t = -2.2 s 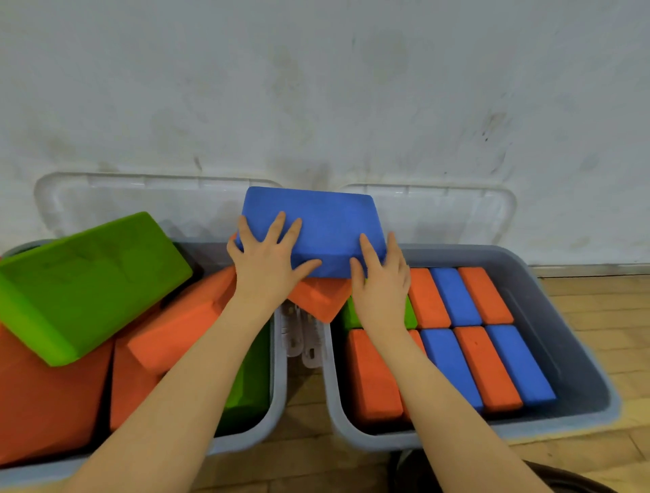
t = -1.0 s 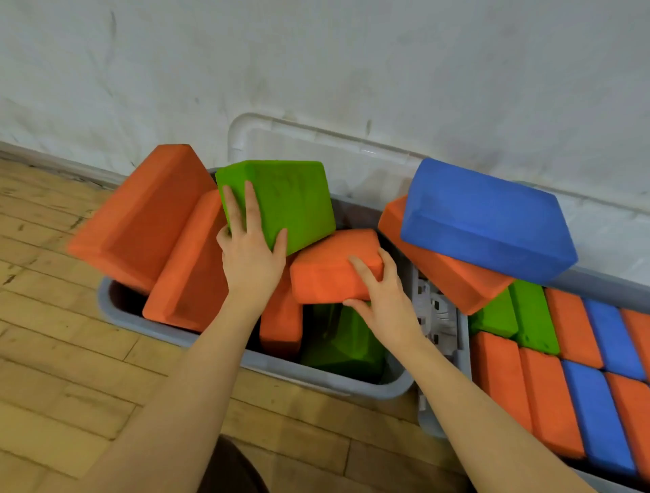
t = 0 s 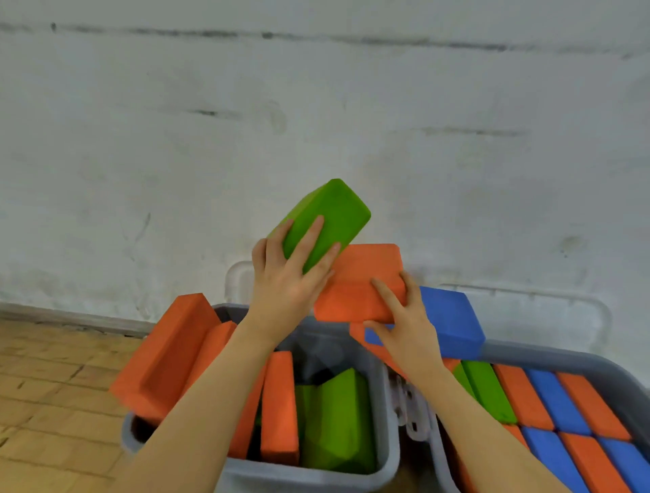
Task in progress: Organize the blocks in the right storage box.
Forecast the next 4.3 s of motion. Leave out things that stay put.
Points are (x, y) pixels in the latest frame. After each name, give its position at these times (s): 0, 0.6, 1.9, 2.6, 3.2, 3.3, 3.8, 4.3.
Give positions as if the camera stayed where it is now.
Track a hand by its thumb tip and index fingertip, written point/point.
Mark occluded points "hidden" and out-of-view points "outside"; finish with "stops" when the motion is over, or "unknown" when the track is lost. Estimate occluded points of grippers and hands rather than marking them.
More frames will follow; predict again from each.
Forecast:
green foam block: (325, 222) (414, 246) (430, 253) stops
orange foam block: (361, 282) (442, 307) (405, 310) stops
orange foam block: (165, 356) (165, 356) (165, 356) (165, 356) (197, 345) (198, 345) (211, 337) (231, 248)
orange foam block: (218, 361) (218, 361) (218, 361) (218, 361) (248, 390) (249, 395) (253, 396) (283, 270)
left hand: (330, 258)/(334, 237) (434, 279)/(451, 265) (363, 306)/(352, 285) (191, 393)/(167, 369) (189, 375)/(170, 351) (192, 379)/(174, 353) (207, 389)/(201, 360) (229, 299)/(223, 272)
right hand: (365, 322)/(371, 275) (491, 286)/(494, 259) (409, 314)/(407, 294) (203, 434)/(206, 381) (242, 396)/(236, 378) (238, 413)/(240, 385) (249, 427)/(253, 391) (281, 312)/(283, 285)

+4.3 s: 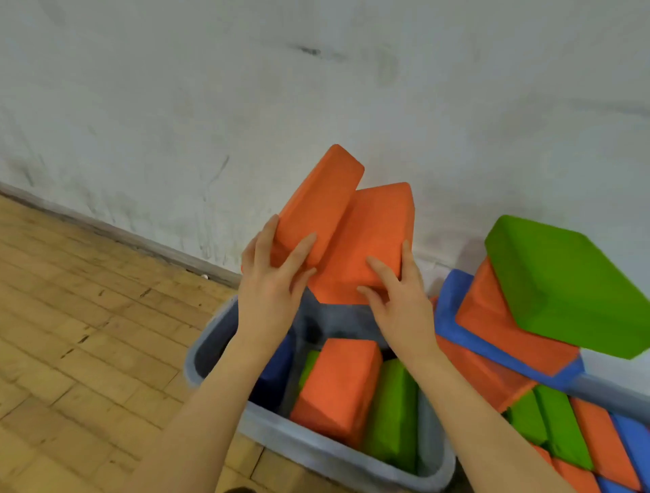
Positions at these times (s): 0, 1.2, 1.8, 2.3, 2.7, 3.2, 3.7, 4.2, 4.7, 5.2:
orange foam block: (318, 206) (620, 183) (622, 196) (625, 199) (625, 199) hidden hidden hidden hidden hidden
orange foam block: (368, 242) (629, 279) (614, 279) (614, 279) (614, 279) hidden hidden hidden hidden hidden
orange foam block: (338, 388) (338, 388) (338, 388) (338, 388) (338, 388) (338, 384) (325, 373) (313, 363) (311, 322) (308, 314)
blue foam block: (274, 371) (274, 371) (274, 371) (274, 371) (274, 371) (274, 371) (274, 371) (251, 317) (266, 318) (275, 309)
left hand: (312, 262)/(315, 232) (649, 238)/outside (633, 221)/(619, 150) (491, 197)/(478, 175) (335, 296)/(332, 284) (325, 366)/(316, 361) (331, 367)/(331, 343) (286, 368)/(283, 315) (282, 347)/(286, 303) (269, 349)/(282, 308)
right hand: (361, 287)/(367, 258) outside outside (588, 215)/(583, 183) (382, 302)/(380, 289) (351, 371)/(361, 352) (335, 352)/(349, 328) (316, 334)/(335, 304) (311, 337)/(327, 302) (295, 329)/(315, 304)

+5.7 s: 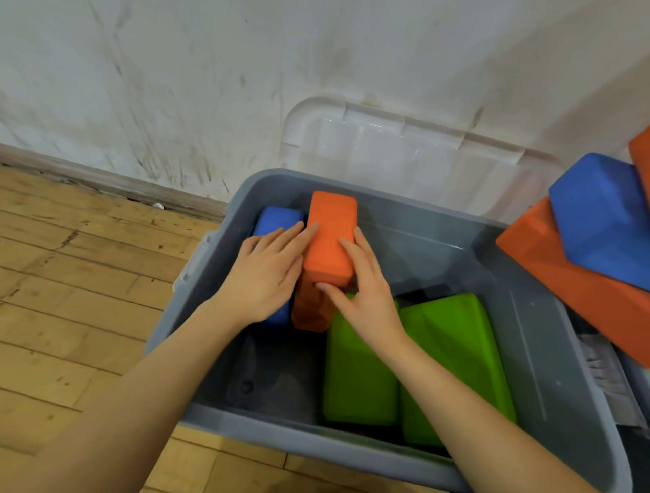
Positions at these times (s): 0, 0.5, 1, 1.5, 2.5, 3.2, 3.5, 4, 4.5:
orange foam block: (327, 254) (320, 266) (322, 264) (317, 250) stops
green foam block: (457, 366) (457, 366) (457, 366) (449, 369) (420, 300) (385, 248) (390, 241) (440, 221) (423, 244)
green foam block: (360, 368) (360, 368) (360, 368) (360, 368) (360, 368) (361, 368) (361, 369) (389, 368) (441, 322)
left hand: (304, 255)/(314, 225) (336, 268)/(335, 236) (346, 283)/(336, 243) (393, 288)/(376, 273) (431, 294)/(415, 230) (391, 279)/(388, 231) (401, 271)/(393, 225) (454, 268)/(445, 205) (441, 288)/(427, 218)
right hand: (320, 283)/(341, 238) (359, 288)/(367, 261) (368, 319)/(371, 289) (440, 312)/(458, 278) (442, 278)/(446, 246) (377, 321)/(386, 292) (377, 321)/(389, 291) (420, 326)/(436, 310) (447, 312)/(466, 282)

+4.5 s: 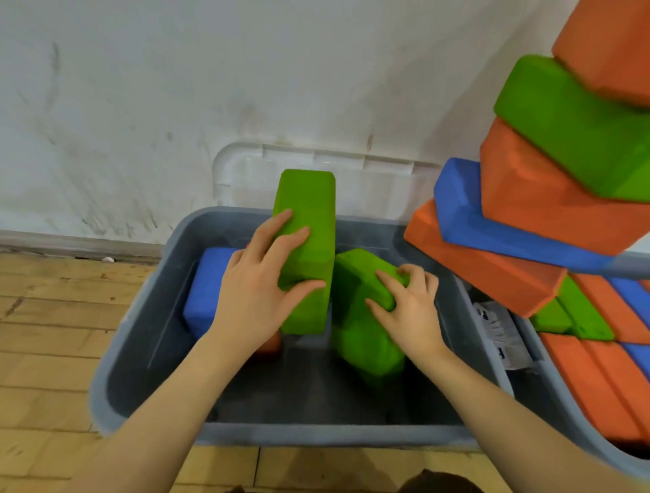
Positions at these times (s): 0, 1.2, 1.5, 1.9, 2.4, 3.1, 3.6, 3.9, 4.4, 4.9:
orange foam block: (269, 344) (269, 344) (269, 344) (269, 344) (269, 344) (243, 274) (249, 273) (251, 273) (254, 277) (259, 304)
blue foam block: (208, 290) (208, 290) (208, 290) (208, 290) (208, 290) (219, 287) (221, 277) (216, 276) (216, 273) (220, 289)
green foam block: (304, 247) (326, 322) (303, 285) (300, 290) stops
green foam block: (366, 313) (371, 309) (342, 281) (335, 290) (336, 290) (342, 295) stops
left hand: (325, 278)/(306, 227) (338, 331)/(335, 280) (292, 322)/(294, 276) (302, 325)/(297, 267) (296, 322)/(299, 261) (231, 317)/(233, 249) (221, 319)/(236, 263) (237, 328)/(229, 258) (241, 338)/(233, 253) (267, 185)/(276, 175)
right hand: (368, 304)/(379, 276) (360, 324)/(367, 277) (333, 300)/(340, 254) (326, 318)/(330, 264) (316, 312)/(326, 266) (257, 326)/(261, 265) (257, 325)/(261, 267) (258, 322)/(262, 267) (258, 320)/(257, 265) (328, 199)/(342, 176)

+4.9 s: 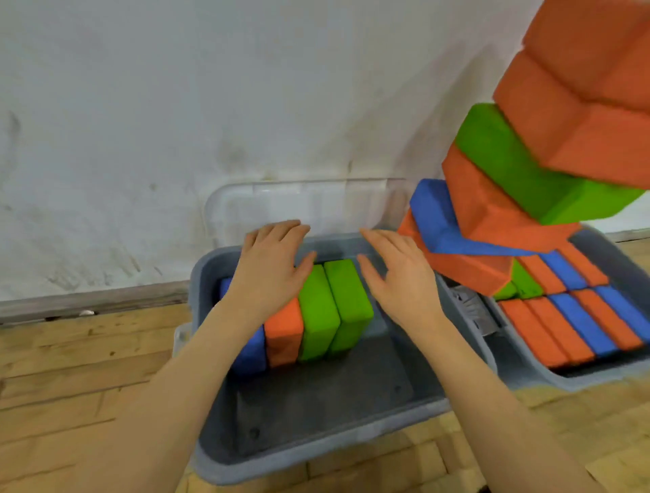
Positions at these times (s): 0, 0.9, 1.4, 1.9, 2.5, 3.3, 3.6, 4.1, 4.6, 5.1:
orange foam block: (594, 46) outside outside (462, 84) (416, 67) (272, 286) (277, 301) (272, 344) (251, 368) (238, 369)
orange foam block: (574, 124) (574, 124) (574, 124) (606, 115) (604, 43) (353, 273) (354, 275) (355, 322) (333, 346) (308, 359)
left hand: (314, 253)/(305, 233) outside (615, 40)/outside (553, 97)/(513, 45) (496, 43)/outside (285, 266)/(247, 235) (307, 289)/(275, 241) (293, 300)/(262, 258) (279, 340)/(247, 307) (263, 357)/(235, 316)
right hand: (361, 254)/(364, 229) outside outside (544, 172)/(579, 100) (599, 46)/outside (340, 249)/(345, 205) (347, 284)/(344, 225) (340, 303)/(338, 247) (311, 350)/(310, 285) (292, 361)/(294, 307)

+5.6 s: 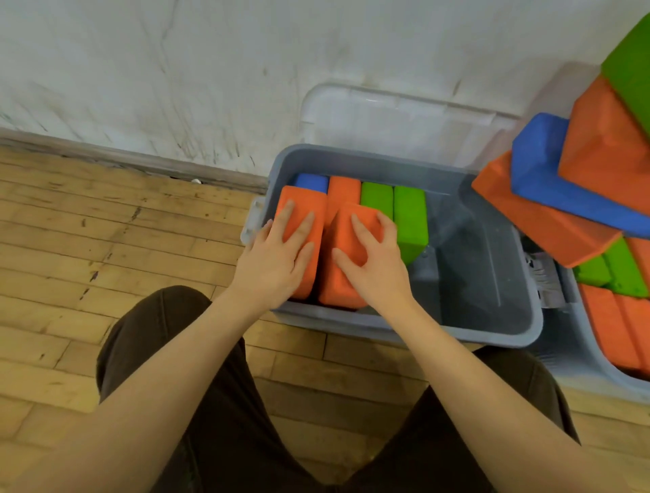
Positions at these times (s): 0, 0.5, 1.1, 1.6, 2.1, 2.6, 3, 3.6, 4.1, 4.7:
green foam block: (632, 69) (632, 69) (632, 69) (632, 69) (632, 69) (632, 69) (632, 69) (632, 69) (632, 69) outside
orange foam block: (298, 239) (303, 248) (302, 245) (302, 239) (304, 241) (306, 248) (305, 245) (313, 239) stops
left hand: (314, 241)/(311, 212) (321, 214)/(310, 195) (318, 219)/(308, 198) (315, 223)/(306, 204) (317, 228)/(306, 209) (315, 234)/(305, 215) (314, 233)/(304, 214) (319, 223)/(308, 205) (562, 106)/(548, 75) outside
right hand: (335, 249)/(352, 212) (340, 238)/(351, 209) (332, 209)/(329, 191) (323, 208)/(316, 193) (325, 207)/(321, 191) (320, 208)/(314, 192) (322, 207)/(316, 192) (364, 210)/(360, 197) outside outside

